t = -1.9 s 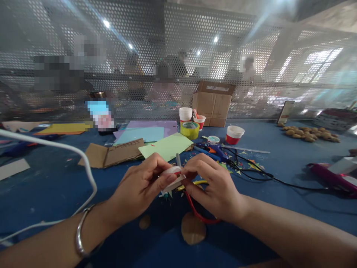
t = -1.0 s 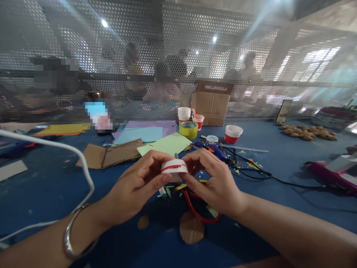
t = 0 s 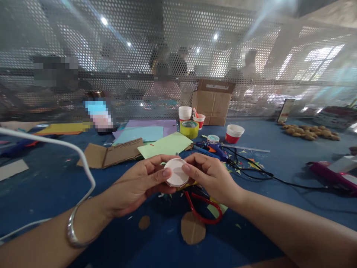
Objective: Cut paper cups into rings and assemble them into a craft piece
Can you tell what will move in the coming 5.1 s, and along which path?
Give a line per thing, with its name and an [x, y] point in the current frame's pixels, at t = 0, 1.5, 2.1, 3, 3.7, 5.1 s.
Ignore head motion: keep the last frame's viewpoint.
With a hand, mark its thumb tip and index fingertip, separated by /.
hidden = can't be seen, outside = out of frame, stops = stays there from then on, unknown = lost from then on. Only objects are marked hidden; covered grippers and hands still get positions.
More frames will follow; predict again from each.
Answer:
white paper cup bottom with red rim: [176, 162] [181, 161] [167, 160] [144, 158] [153, 158] [162, 170]
white paper cup bottom with red rim: [176, 173] [171, 174] [167, 180] stops
left hand: [176, 169]/[180, 160] [176, 186]/[174, 164] [168, 158]/[167, 155] [152, 149]/[146, 145] [165, 158]/[159, 148] [163, 159]/[157, 160]
right hand: [180, 167]/[180, 171] [185, 169]/[189, 171] [184, 161]/[185, 164] [209, 165]/[211, 169] [210, 167]/[212, 168] [182, 174]/[177, 162]

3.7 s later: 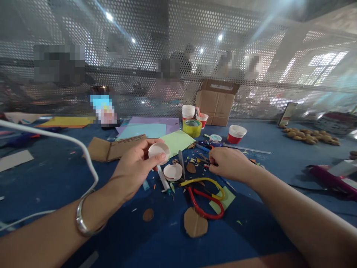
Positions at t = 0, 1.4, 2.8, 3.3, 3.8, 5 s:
white paper cup bottom with red rim: [158, 153] [167, 164] [171, 169] [172, 165] [172, 160] [166, 157]
left hand: [171, 152]/[165, 143] [169, 154]/[164, 155] [173, 161]/[168, 161] [174, 162]/[170, 155] [186, 170]/[168, 150] [176, 171]/[169, 143]
right hand: [212, 164]/[214, 166] [187, 169]/[181, 157] [190, 171]/[183, 161] [191, 167]/[183, 160] [191, 166]/[185, 156] [191, 170]/[184, 161]

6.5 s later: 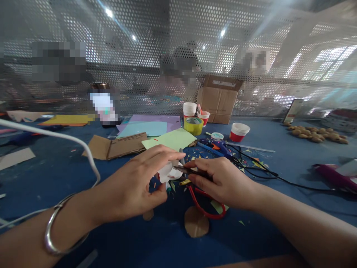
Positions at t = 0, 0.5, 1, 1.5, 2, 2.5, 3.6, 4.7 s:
white paper cup bottom with red rim: [166, 172] [165, 176] [165, 171] [165, 159] [179, 160] [161, 158] hidden hidden
white paper cup bottom with red rim: [176, 173] [176, 173] [176, 173] [176, 173] [176, 173] [176, 173] [175, 175] [162, 158]
small dark metal snips: [192, 172] [192, 174] [192, 171] [203, 163] hidden hidden hidden [189, 165]
left hand: [160, 181]/[186, 158] [160, 185]/[189, 161] [161, 182]/[183, 157] [171, 171]/[174, 143] [181, 175]/[177, 143] [172, 163]/[167, 147] [171, 173]/[173, 167] [175, 158]/[171, 156]
right hand: [191, 177]/[181, 171] [191, 179]/[184, 178] [193, 177]/[185, 174] [199, 169]/[194, 160] [189, 162]/[180, 164] [201, 161]/[202, 166] [202, 165]/[206, 168] [182, 171]/[190, 169]

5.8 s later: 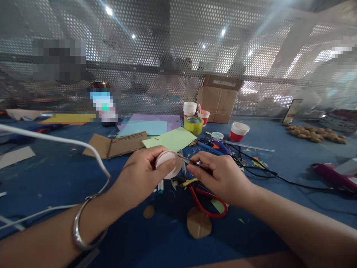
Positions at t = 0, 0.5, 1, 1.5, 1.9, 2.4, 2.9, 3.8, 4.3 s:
white paper cup bottom with red rim: [168, 165] [170, 169] [172, 176] [172, 179] [172, 180] [172, 184] [174, 179] [168, 169] [168, 174]
small dark metal snips: [192, 162] [194, 164] [193, 171] [192, 171] [191, 169] [191, 173] [193, 168] [190, 167] [186, 172]
left hand: [179, 159]/[173, 167] [185, 160]/[181, 168] [190, 173]/[182, 180] [191, 178]/[182, 183] [190, 174]/[183, 180] [190, 181]/[182, 189] [185, 165]/[175, 173] [177, 166]/[173, 167] [175, 170]/[173, 173]
right hand: [189, 167]/[190, 169] [189, 168]/[191, 167] [188, 177]/[190, 174] [189, 176]/[191, 172] [190, 174]/[191, 170] [190, 180]/[189, 171] [191, 174]/[192, 169] [188, 175]/[194, 169] [189, 179]/[195, 177]

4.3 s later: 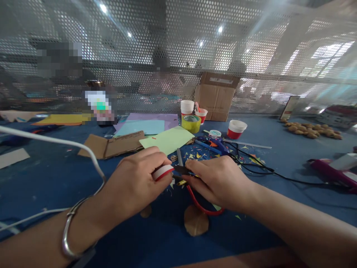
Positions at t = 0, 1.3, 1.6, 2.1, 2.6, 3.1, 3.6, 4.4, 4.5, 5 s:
white paper cup bottom with red rim: hidden hidden hidden [149, 172] [170, 162] stops
white paper cup bottom with red rim: [163, 173] [173, 165] [180, 165] [180, 165] [180, 164] [178, 167] [180, 165] stops
small dark metal snips: [183, 170] hidden hidden [169, 172] hidden hidden hidden hidden hidden hidden
left hand: [171, 169]/[169, 172] [175, 150]/[180, 150] [176, 154]/[178, 146] [150, 161]/[147, 164] [172, 160]/[167, 149] [179, 176]/[182, 157] [183, 172]/[183, 152] [183, 170]/[183, 152] [183, 172]/[183, 153] [185, 172]/[180, 155]
right hand: [185, 177]/[191, 176] [176, 183]/[172, 155] [176, 182]/[177, 155] [178, 180]/[178, 153] [177, 178]/[178, 153] [180, 179]/[173, 155] [181, 179]/[176, 157] [184, 177]/[175, 154] stops

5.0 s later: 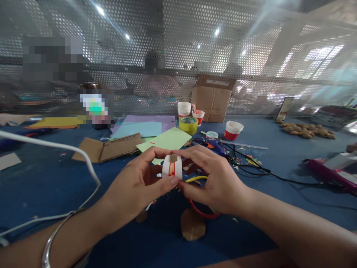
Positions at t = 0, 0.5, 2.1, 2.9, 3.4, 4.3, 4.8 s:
white paper cup bottom with red rim: [177, 167] [175, 169] [175, 167] [170, 172] [167, 173] [164, 176] hidden
right hand: [179, 183]/[170, 156] [176, 184]/[170, 159] [176, 179]/[170, 153] [178, 172]/[176, 161] [181, 174]/[173, 169] [177, 177]/[179, 174] [181, 169]/[176, 160]

